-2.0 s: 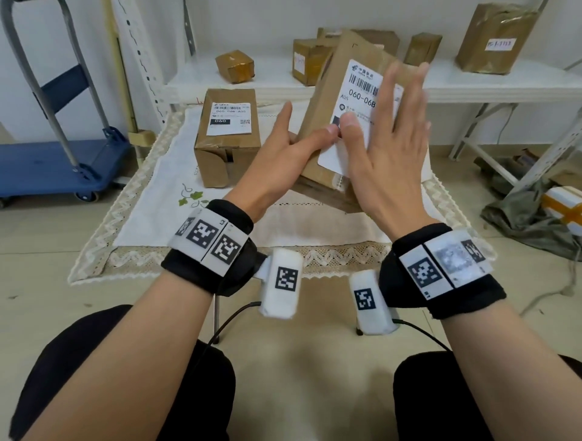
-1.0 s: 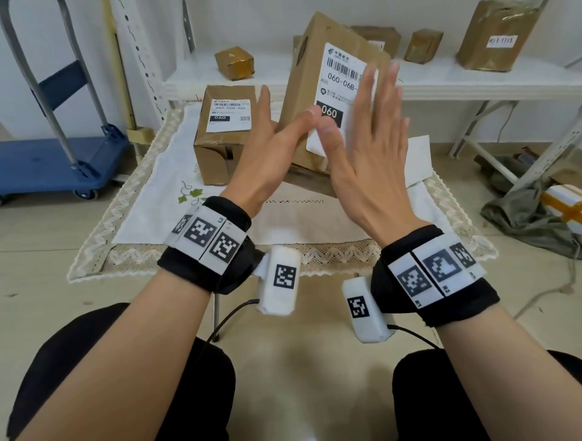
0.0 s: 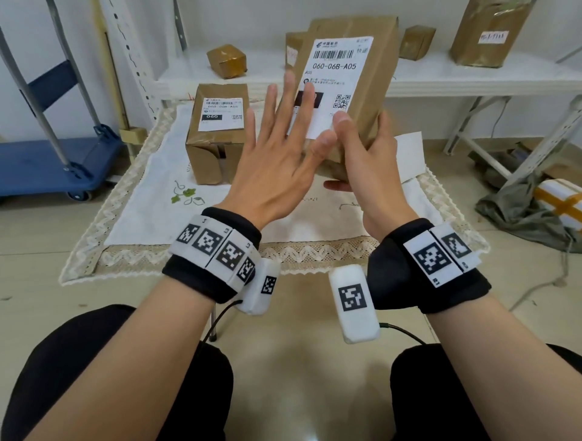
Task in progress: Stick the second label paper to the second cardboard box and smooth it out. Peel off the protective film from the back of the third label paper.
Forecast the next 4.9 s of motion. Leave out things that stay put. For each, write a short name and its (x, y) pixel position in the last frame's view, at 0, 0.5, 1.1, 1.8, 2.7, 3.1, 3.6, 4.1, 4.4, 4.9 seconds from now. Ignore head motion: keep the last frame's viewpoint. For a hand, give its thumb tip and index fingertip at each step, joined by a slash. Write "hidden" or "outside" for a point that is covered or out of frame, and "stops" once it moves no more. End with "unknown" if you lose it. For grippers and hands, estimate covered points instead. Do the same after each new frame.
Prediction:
small cardboard box with shipping label: (342, 91) (335, 88) (326, 95) (293, 126) (273, 132) (271, 138) (271, 130) stops
left hand: (328, 133)/(307, 85) (330, 123)/(302, 74) (293, 114)/(268, 94) (280, 122)/(277, 136) (256, 116)/(252, 133) (245, 118)/(231, 126) (314, 115)/(311, 127) (336, 118)/(331, 132) (346, 121)/(336, 137) (350, 125)/(349, 143)
right hand: (333, 109)/(360, 112) (323, 111)/(359, 108) (357, 105)/(351, 126) (321, 133)/(318, 144) (292, 130)/(297, 145) (293, 147)/(298, 154) (342, 122)/(338, 125) (382, 124)/(387, 119) (395, 123)/(402, 118) (396, 138)/(400, 136)

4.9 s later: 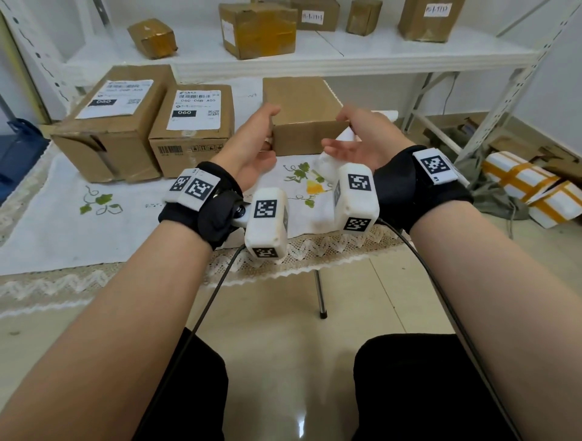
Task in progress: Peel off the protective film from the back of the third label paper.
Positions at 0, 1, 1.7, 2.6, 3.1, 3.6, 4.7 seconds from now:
plain flat cardboard box: (304, 115) (293, 120) (293, 67) (250, 107) (226, 143) (222, 182) (217, 189)
white shipping label with backing film: (346, 142) (335, 162) (311, 165) stops
left hand: (284, 109)/(287, 129) (276, 120)/(271, 136) (263, 98)/(262, 106) (171, 110)/(187, 150) (181, 93)/(212, 128) (195, 146)/(204, 152) (172, 109)/(169, 112)
right hand: (337, 121)/(341, 119) (345, 130)/(344, 127) (349, 109)/(336, 117) (292, 103)/(283, 112) (268, 143)/(259, 146) (265, 162)/(269, 180) (297, 115)/(292, 121)

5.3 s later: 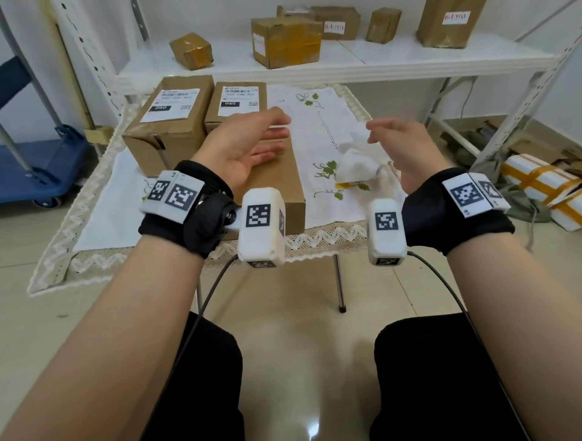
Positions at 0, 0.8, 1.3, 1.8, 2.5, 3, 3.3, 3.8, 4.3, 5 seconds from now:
white shipping label with backing film: (364, 166) (350, 159) (322, 135) (334, 140) (332, 145) (342, 164) (347, 174) (332, 172) stops
left hand: (291, 117)/(288, 120) (292, 120)/(291, 122) (298, 119)/(292, 126) (312, 146)/(306, 124) (315, 117)/(299, 130) (331, 135)/(323, 130) (331, 134)/(320, 130) (314, 129)/(311, 127) (318, 135)/(318, 123) (320, 137)/(318, 134)
right hand: (374, 134)/(362, 133) (356, 160)/(353, 139) (339, 142)/(327, 106) (336, 122)/(334, 138) (335, 127)/(338, 120) (329, 127)/(330, 131) (321, 110)/(319, 123) (325, 126)/(330, 127) (324, 122)/(338, 125) (322, 113)/(344, 126)

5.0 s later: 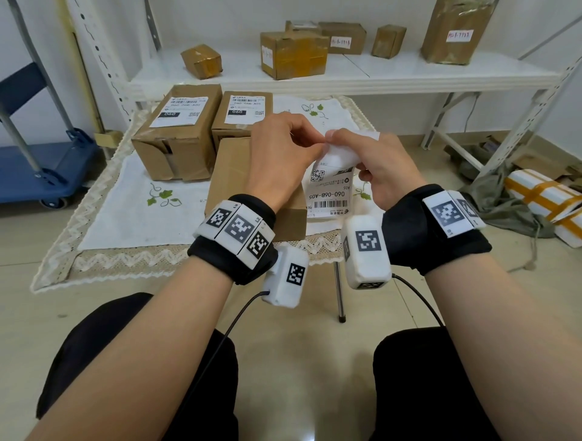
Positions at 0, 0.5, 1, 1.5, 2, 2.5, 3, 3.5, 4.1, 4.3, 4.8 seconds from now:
white shipping label with backing film: (331, 177) (334, 178) (334, 179) (337, 179) (341, 176) (342, 171) (341, 169) (335, 173) (343, 176) stops
left hand: (323, 146)/(321, 143) (327, 154)/(326, 153) (332, 159)/(329, 157) (333, 160)/(332, 159) (336, 167)/(332, 167) (338, 170)/(333, 169) (336, 164)/(332, 155) (342, 155)/(337, 143) (341, 158)/(341, 156) (339, 157)/(341, 156) (338, 151)/(337, 152)
right hand: (326, 123)/(347, 136) (333, 131)/(356, 135) (336, 136)/(350, 138) (339, 133)/(348, 137) (340, 125)/(366, 136) (345, 126)/(368, 139) (343, 126)/(353, 138) (341, 139)/(347, 140) (347, 140)/(359, 136) (348, 141)/(360, 134) (351, 141)/(362, 138)

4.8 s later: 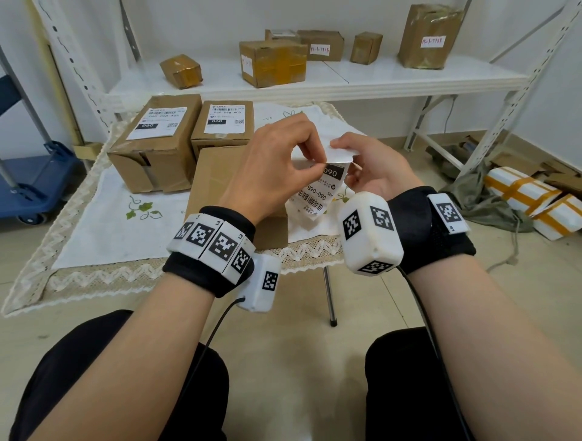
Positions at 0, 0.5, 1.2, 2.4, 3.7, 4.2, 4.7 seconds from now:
white shipping label with backing film: (322, 182) (321, 177) (319, 177) (321, 176) (316, 172) (301, 171) (283, 159)
left hand: (315, 159)/(314, 159) (306, 155)/(311, 151) (307, 162)/(310, 163) (303, 162)/(307, 165) (304, 172)/(314, 152) (309, 146)/(304, 141) (295, 150)/(284, 142)
right hand: (329, 147)/(340, 144) (318, 139)/(318, 146) (318, 151)/(324, 147) (323, 150)/(332, 150) (321, 146)/(326, 145) (350, 113)/(349, 135) (305, 149)/(297, 137)

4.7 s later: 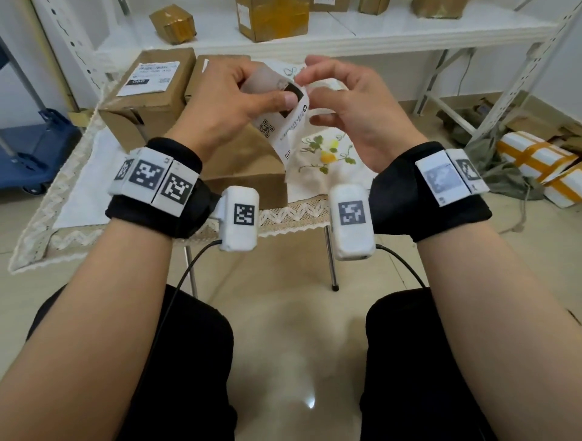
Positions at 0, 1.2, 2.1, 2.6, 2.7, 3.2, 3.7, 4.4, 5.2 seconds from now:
white shipping label with backing film: (281, 111) (284, 108) (293, 114) (300, 120) (300, 120) (287, 118) (288, 118) (295, 121) (272, 109)
left hand: (294, 99)/(282, 92) (286, 94)/(278, 91) (290, 123)/(294, 94) (291, 129)/(301, 103) (291, 128)/(300, 102) (279, 135)/(286, 100) (279, 130)/(283, 97) (281, 133)/(291, 105) (282, 97)/(267, 90)
right hand: (305, 100)/(296, 85) (306, 96)/(304, 98) (295, 118)/(313, 124) (328, 124)/(335, 126) (329, 125)/(337, 128) (290, 149)/(326, 133) (301, 146)/(325, 136) (334, 130)/(334, 137) (288, 124)/(306, 127)

